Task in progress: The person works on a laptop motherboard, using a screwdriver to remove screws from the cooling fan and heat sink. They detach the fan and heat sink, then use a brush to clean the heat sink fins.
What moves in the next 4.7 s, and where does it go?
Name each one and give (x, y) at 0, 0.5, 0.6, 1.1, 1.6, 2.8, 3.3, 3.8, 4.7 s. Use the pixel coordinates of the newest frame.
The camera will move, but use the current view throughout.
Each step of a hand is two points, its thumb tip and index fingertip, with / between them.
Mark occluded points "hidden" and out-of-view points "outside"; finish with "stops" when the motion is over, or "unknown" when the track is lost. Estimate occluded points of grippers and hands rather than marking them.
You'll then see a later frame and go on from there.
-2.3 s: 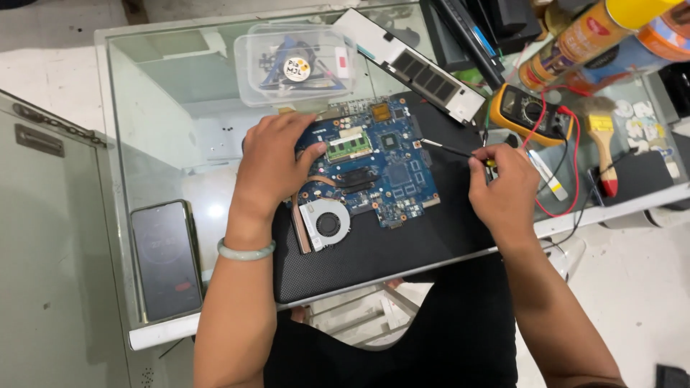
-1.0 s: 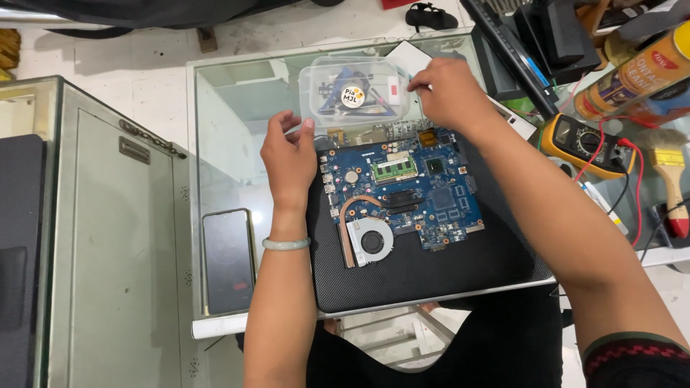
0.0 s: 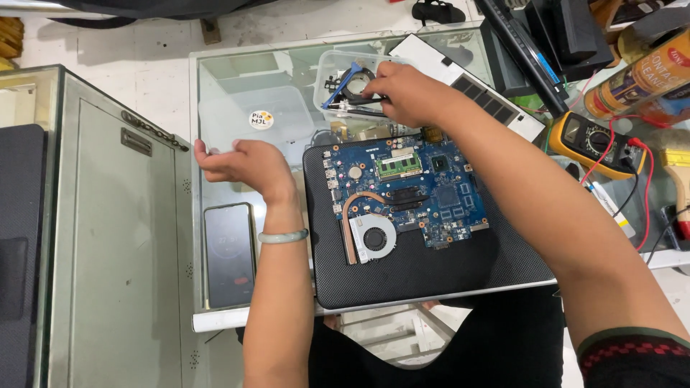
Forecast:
blue laptop motherboard with fan: (403, 194) (403, 194) (403, 194) (403, 194) (400, 193) (400, 183) (393, 195) (383, 204) (406, 214)
black Dell laptop lid: (426, 219) (426, 219) (426, 219) (426, 219) (426, 219) (437, 209) (515, 225) outside (378, 59)
black screwdriver with pink cap: (364, 101) (391, 91) (392, 91) (429, 164) (415, 180) hidden hidden hidden hidden
left hand: (236, 153)/(199, 144) (281, 124)/(224, 122) (286, 126)/(235, 120) (389, 183)/(401, 171) (388, 186)/(395, 167) (365, 154)/(364, 131) (357, 158)/(358, 142) (350, 153)/(354, 147) (376, 160)/(379, 153)
right hand: (383, 104)/(366, 96) (381, 98)/(380, 96) (382, 100)/(381, 96) (427, 171)/(429, 134) (408, 185)/(406, 167) (542, 245)/(537, 219) (669, 304)/(643, 257) outside (484, 85)/(491, 95)

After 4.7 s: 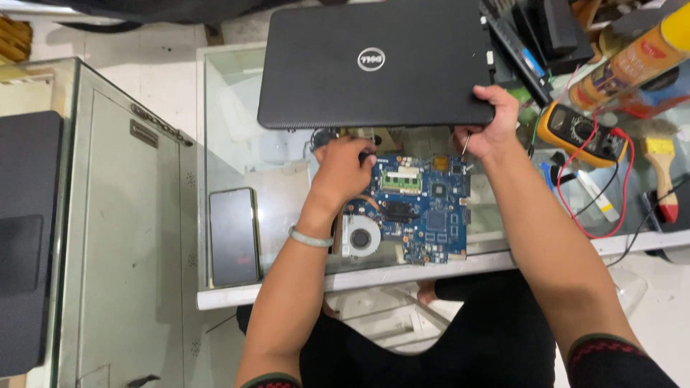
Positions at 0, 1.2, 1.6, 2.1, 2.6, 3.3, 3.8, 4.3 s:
blue laptop motherboard with fan: (401, 209) (414, 213) (415, 212) (411, 193) stops
black Dell laptop lid: (373, 60) (378, 68) (372, 90) stops
left hand: (372, 157)/(374, 150) (376, 171)/(378, 155) (386, 211)/(388, 163) (392, 195)/(406, 170) (387, 205)/(401, 180) (391, 219)/(403, 181) stops
right hand: (473, 85)/(481, 94) (480, 106)/(501, 103) (455, 165)/(447, 152) (426, 198)/(430, 194) (424, 195)/(435, 195) stops

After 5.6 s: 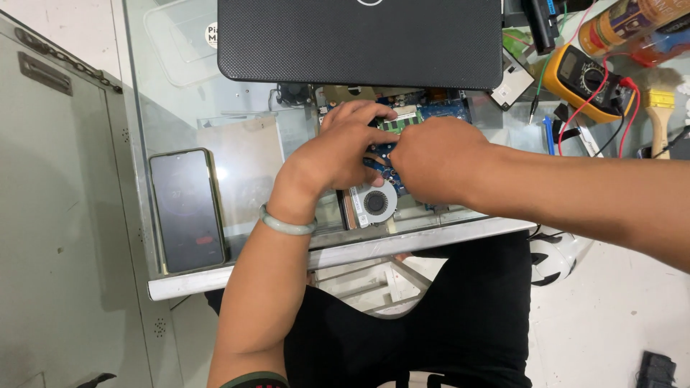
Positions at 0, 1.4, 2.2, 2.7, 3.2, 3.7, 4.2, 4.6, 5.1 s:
black screwdriver with pink cap: hidden hidden hidden hidden (400, 152) (402, 151) (423, 163) (426, 161) (485, 113)
left hand: (383, 185)/(400, 141) (384, 166)/(402, 162) (392, 164)/(399, 155) (398, 163)/(404, 169) (413, 171)/(396, 157) (404, 162)/(413, 149) (381, 174)/(379, 170) (385, 174)/(380, 172) (239, 117)/(237, 120)
right hand: (413, 167)/(424, 174) (380, 203)/(371, 168) (397, 196)/(354, 130) (413, 193)/(365, 125) (401, 172)/(407, 165) (393, 165)/(404, 170) (404, 172)/(398, 175) (406, 171)/(399, 171) (444, 115)/(439, 114)

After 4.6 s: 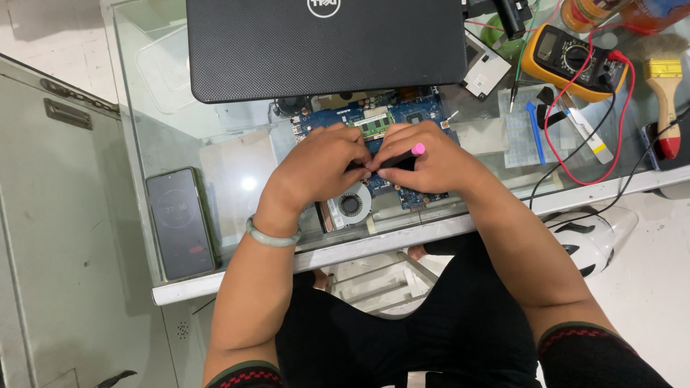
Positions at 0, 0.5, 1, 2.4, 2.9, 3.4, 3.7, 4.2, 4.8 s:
blue laptop motherboard with fan: (377, 160) (377, 160) (377, 160) (378, 161) (370, 167) (375, 187) (442, 232) (588, 284) (394, 202)
black Dell laptop lid: (325, 27) (325, 27) (325, 27) (329, 7) outside outside (304, 3) (362, 146) (370, 181)
black screwdriver with pink cap: (397, 158) (446, 106) (437, 111) (456, 172) (404, 144) (396, 127) (441, 143) (566, 114) (366, 94)
left hand: (365, 175)/(361, 172) (227, 133)/(227, 136) (208, 102)/(207, 105) (216, 62)/(219, 61) (212, 69)/(212, 47) (175, 80)/(174, 47) (178, 86)/(181, 57) (246, 255)/(257, 221) (275, 264)/(278, 230)
right hand: (379, 170)/(371, 171) (406, 112)/(403, 112) (401, 115)/(398, 117) (432, 179)/(468, 155) (375, 157)/(384, 118) (377, 171)/(397, 112) (408, 146)/(444, 121) (508, 102)/(570, 98) (341, 84)/(378, 78)

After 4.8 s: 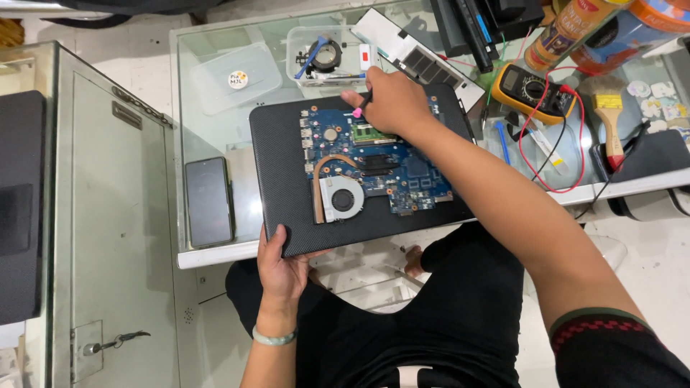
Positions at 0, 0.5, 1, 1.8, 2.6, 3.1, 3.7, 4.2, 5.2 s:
blue laptop motherboard with fan: (373, 160) (379, 151) (379, 151) (379, 151) (379, 151) (366, 106) (355, 87) (356, 82) (361, 82)
black Dell laptop lid: (364, 170) (363, 176) (357, 169) (368, 170) (369, 149) (366, 155) stops
black screwdriver with pink cap: (364, 101) (475, 110) (486, 199) (486, 163) (477, 138) (394, 121) (401, 125) (405, 119) (397, 123)
left hand: (281, 226)/(286, 203) (274, 236)/(280, 215) (269, 223)/(273, 241) (294, 224)/(267, 230) (290, 193)/(264, 203) (337, 133)/(339, 106) (345, 138)/(348, 118) (347, 135)/(350, 114) (368, 129)/(368, 110)
right hand: (345, 91)/(374, 91) (455, 86)/(455, 97) (474, 179)/(475, 178) (464, 157)/(474, 151) (466, 122)/(482, 131) (382, 127)/(393, 112) (379, 128)/(395, 118) (385, 115)/(399, 114) (387, 115)/(392, 116)

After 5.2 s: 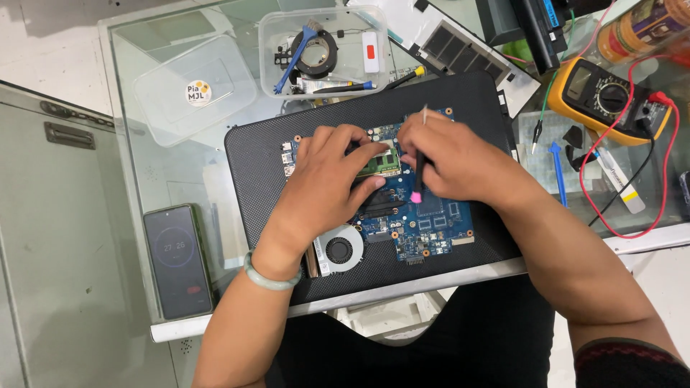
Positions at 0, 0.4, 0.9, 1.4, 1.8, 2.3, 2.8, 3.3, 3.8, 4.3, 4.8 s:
black screwdriver with pink cap: (419, 167) (421, 164) (454, 122) (445, 117) (431, 109) (421, 104) (422, 111) (423, 112) (453, 117) (415, 147) (418, 145)
left hand: (381, 180)/(380, 151) (376, 182)/(377, 148) (383, 179)/(384, 153) (383, 177)/(383, 152) (383, 176)/(383, 151) (385, 182)/(389, 153) (387, 186)/(393, 158) (385, 184)/(400, 162) (376, 198)/(381, 142) (359, 192)/(360, 165) (357, 192)/(362, 162)
right hand: (405, 154)/(414, 160) (404, 152)/(398, 145) (422, 135)/(415, 129) (434, 118)/(423, 127) (423, 106)/(414, 115) (414, 101)/(413, 120) (416, 101)/(415, 127) (418, 102)/(414, 127) (438, 116)/(421, 111) (405, 155)/(396, 155) (404, 145)/(395, 146)

